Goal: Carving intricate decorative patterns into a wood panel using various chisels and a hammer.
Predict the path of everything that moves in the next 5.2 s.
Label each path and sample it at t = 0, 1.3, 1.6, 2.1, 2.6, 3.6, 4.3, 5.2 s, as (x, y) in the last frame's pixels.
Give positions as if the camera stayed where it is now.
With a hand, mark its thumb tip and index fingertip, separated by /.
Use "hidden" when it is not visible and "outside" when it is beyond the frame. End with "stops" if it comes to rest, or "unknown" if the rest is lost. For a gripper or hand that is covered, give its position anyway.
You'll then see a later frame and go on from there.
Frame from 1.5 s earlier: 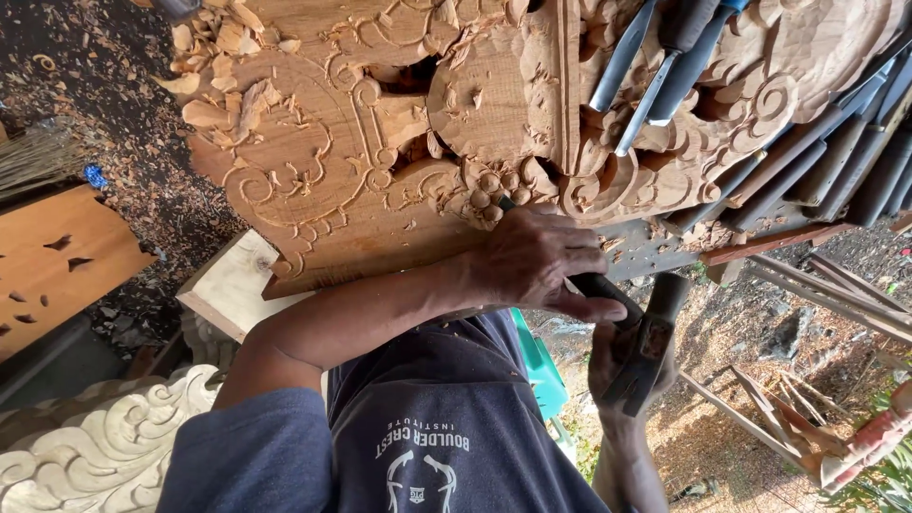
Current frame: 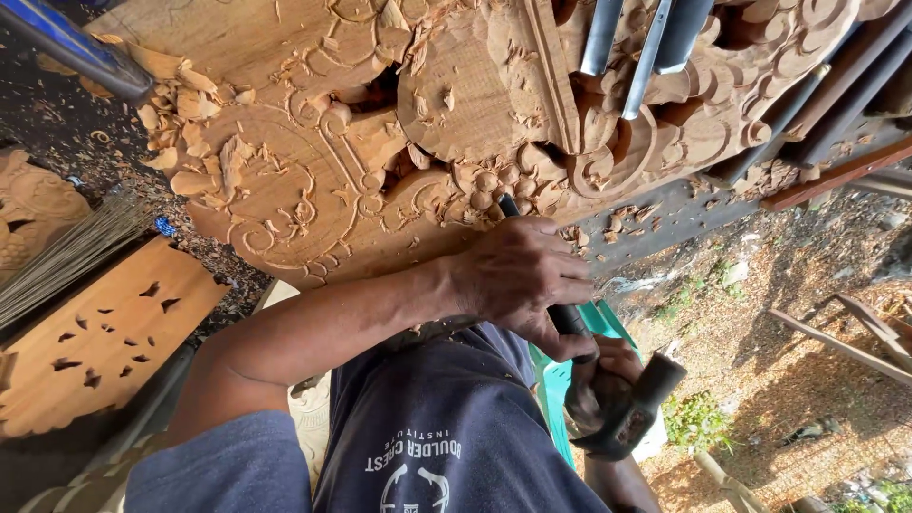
dark-handled carving chisel: (556, 302) (566, 302) (567, 302) (543, 308) (545, 310) (555, 305) (544, 320) (500, 273)
claw hammer with wooden handle: (627, 406) (636, 417) (636, 410) (617, 407) (601, 447) (578, 397) (592, 471) (677, 323)
left hand: (586, 364)/(570, 301) (595, 365)/(561, 305) (600, 360)/(559, 305) (574, 374)/(549, 320) (574, 369)/(538, 315) (577, 335)/(541, 310) (567, 351)/(526, 320) (570, 288)/(552, 206)
right hand: (583, 355)/(604, 366) (608, 350)/(622, 370) (611, 344)/(625, 363) (596, 342)/(604, 370) (584, 358)/(595, 385) (595, 344)/(604, 363) (588, 383)/(609, 413) (621, 307)/(640, 309)

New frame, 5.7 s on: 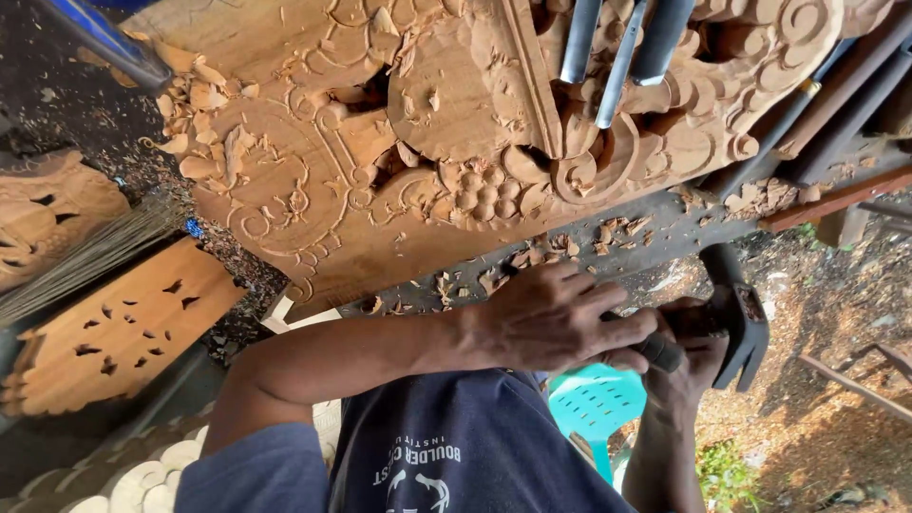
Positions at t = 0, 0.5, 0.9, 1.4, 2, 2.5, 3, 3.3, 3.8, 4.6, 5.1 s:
dark-handled carving chisel: (610, 318) (616, 214) (596, 222) (586, 227) (580, 286) (600, 266) (597, 253) (572, 269) (592, 292) (586, 71) (583, 90)
claw hammer with wooden handle: (727, 319) (825, 310) (879, 295) (861, 311) (746, 317) (774, 358) (749, 339) (725, 342) (734, 404) (662, 368) (724, 227)
left hand: (633, 357)/(641, 306) (664, 252)/(660, 181) (637, 263)/(635, 196) (624, 271)/(619, 205) (616, 335)/(609, 290) (632, 304)/(618, 274) (635, 281)/(614, 259) (622, 313)/(603, 280) (636, 333)/(595, 301) (610, 159)/(604, 125) (579, 177)/(580, 121)
right hand: (653, 316)/(670, 309) (733, 294)/(793, 259) (764, 253)/(807, 238) (765, 263)/(790, 273) (675, 283)/(702, 287) (691, 309)/(718, 317) (688, 304)/(735, 314) (666, 299)/(703, 312) (672, 335)/(701, 348) (632, 316)/(652, 333) (717, 233)/(764, 177)

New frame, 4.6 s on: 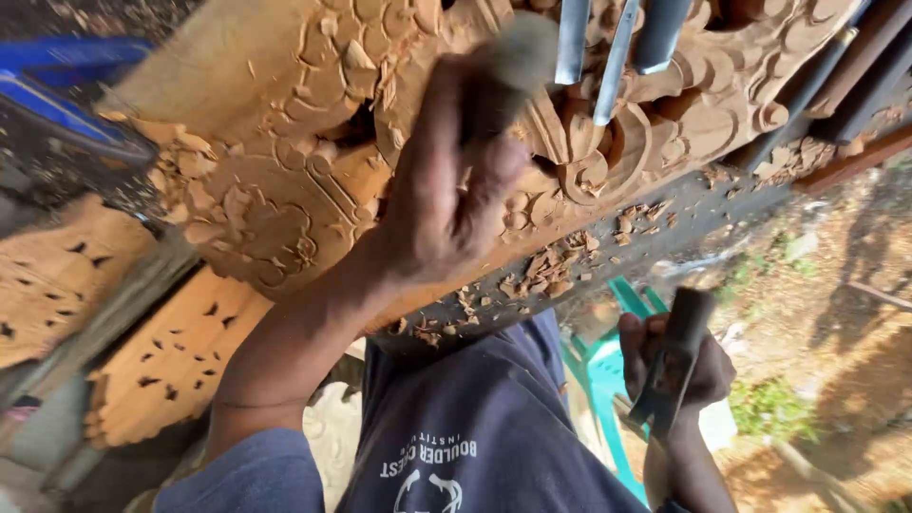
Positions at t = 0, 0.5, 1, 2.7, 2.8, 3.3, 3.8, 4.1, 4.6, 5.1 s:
dark-handled carving chisel: (496, 97) (526, 94) (529, 99) (407, 100) hidden hidden hidden hidden (549, 160) (565, 162)
claw hammer with wooden handle: (670, 362) (704, 222) (661, 72) (491, 67) (552, 146) (412, 134) (329, 127) (449, 163) (688, 95) (708, 100)
left hand: (530, 196)/(536, 144) (539, 185)/(531, 125) (540, 176)/(549, 109) (505, 170)/(503, 129) (509, 195)/(496, 140) (489, 203)/(479, 176) (476, 230)/(473, 180) (486, 232)/(485, 177) (575, 177)/(576, 148) (577, 195)/(571, 168)
right hand: (632, 310)/(656, 325) (698, 228)/(741, 162) (748, 73)/(765, 103) (643, 94)/outside (624, 130)/(592, 21) (488, 101)/outside (370, 72)/(391, 43) (485, 154)/(396, 36) (739, 148)/(763, 122) (784, 155)/(791, 148)

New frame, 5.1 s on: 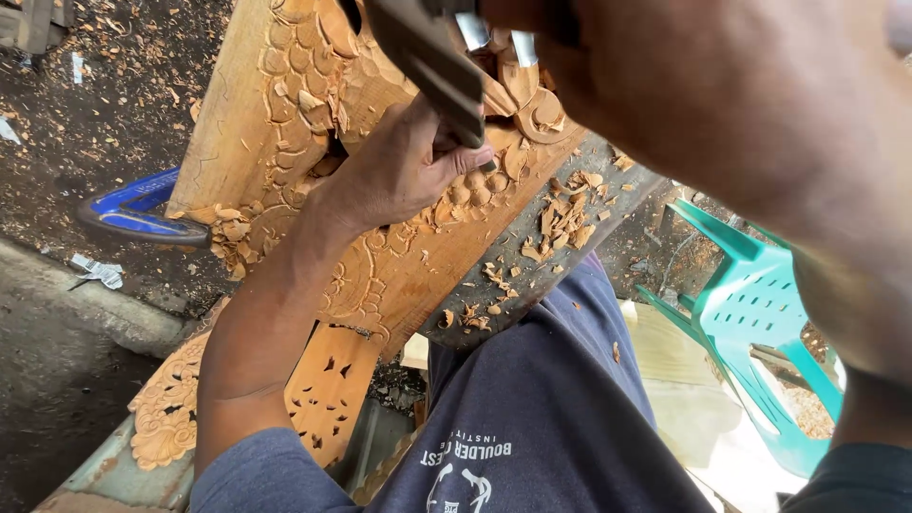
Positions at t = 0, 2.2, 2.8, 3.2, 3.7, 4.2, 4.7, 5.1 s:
dark-handled carving chisel: (465, 131) (402, 129) (447, 205) hidden hidden hidden hidden (422, 268)
claw hammer with wooden handle: (449, 36) (362, 81) (390, 146) (234, 172) (319, 177) (314, 238) (318, 285) (305, 277)
left hand: (489, 154)/(473, 133) (467, 153)/(456, 141) (483, 205)/(477, 205) (469, 186)/(466, 168) (455, 207)/(446, 177) (386, 220)/(423, 175) (474, 241)/(479, 227) (455, 254)/(435, 242)
right hand: (544, 44)/(556, 34) (444, 53)/outside (471, 145)/(355, 62) (318, 132)/(131, 75) (350, 135)/(333, 105) (343, 197)/(243, 191) (336, 258)/(317, 234) (316, 230)/(244, 247)

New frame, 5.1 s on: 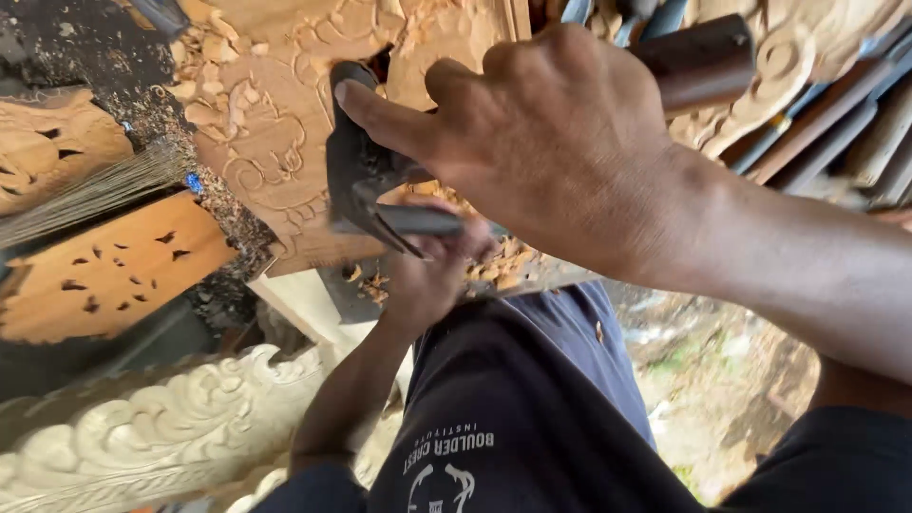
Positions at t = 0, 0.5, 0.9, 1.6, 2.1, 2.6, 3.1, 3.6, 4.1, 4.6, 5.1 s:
dark-handled carving chisel: (430, 221) hidden hidden (337, 224) hidden hidden hidden (333, 120) (579, 291) (593, 299) (584, 295)
claw hammer with wooden handle: (392, 157) (234, 188) (301, 205) (229, 196) (245, 211) (193, 242) (253, 218) (746, 193) (615, 400) (594, 415) (580, 390)
left hand: (476, 234)/(456, 207) (397, 208)/(405, 177) (430, 238)/(408, 200) (419, 218)/(413, 234) (400, 214)/(410, 193) (446, 221)/(434, 201) (454, 210)/(421, 189) (359, 139)/(345, 131) (600, 340)/(570, 302) (616, 336)/(586, 308) (610, 318)/(583, 303)
right hand: (441, 124)/(363, 73) (281, 157)/(167, 125) (327, 149)/(238, 141) (282, 172)/(189, 150) (255, 175)/(276, 172) (212, 180)/(104, 180) (276, 175)/(198, 165) (655, 248)/(673, 209) (583, 366)/(600, 372) (573, 357)/(587, 367) (576, 346)/(587, 358)

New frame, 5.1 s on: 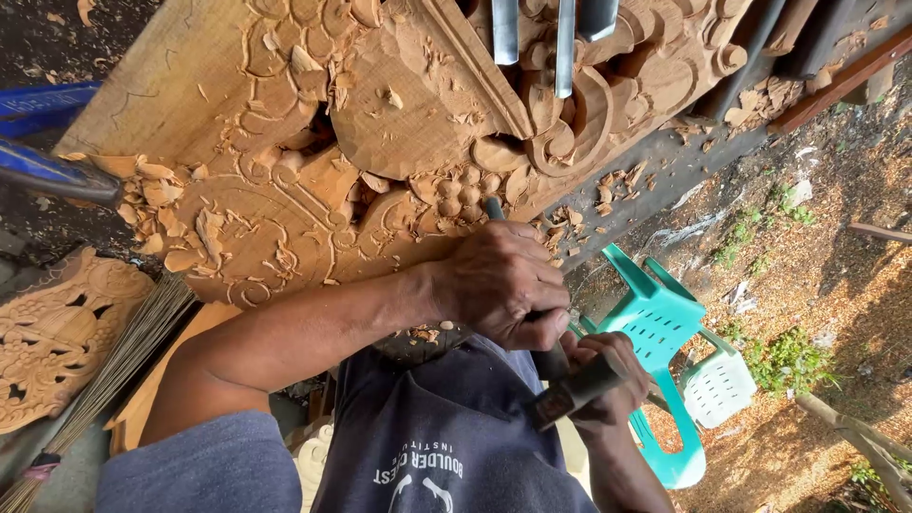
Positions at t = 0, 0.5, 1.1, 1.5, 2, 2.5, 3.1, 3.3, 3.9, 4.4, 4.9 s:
dark-handled carving chisel: (530, 305) (528, 304) (590, 259) (576, 250) (572, 269) (555, 262) (547, 268) (583, 257) (507, 308) (522, 312) (531, 315)
claw hammer with wooden handle: (579, 388) (600, 418) (703, 333) (722, 337) (687, 344) (680, 347) (654, 347) (743, 343) (635, 405) (599, 457) (578, 408)
left hand: (562, 321)/(535, 312) (557, 323)/(534, 314) (632, 313)/(616, 252) (620, 301)/(597, 246) (605, 321)/(580, 267) (592, 310)/(558, 268) (565, 332)/(557, 271) (616, 315)/(602, 255) (542, 372)/(505, 326) (552, 375)/(501, 331) (576, 369)/(511, 336)
right hand: (560, 343)/(574, 353) (585, 337)/(586, 370) (639, 315)/(702, 284) (655, 315)/(767, 282) (634, 321)/(729, 313) (663, 313)/(700, 321) (618, 315)/(695, 301) (672, 309)/(773, 296) (589, 356)/(606, 356) (565, 383)/(585, 408) (563, 357)/(580, 364)

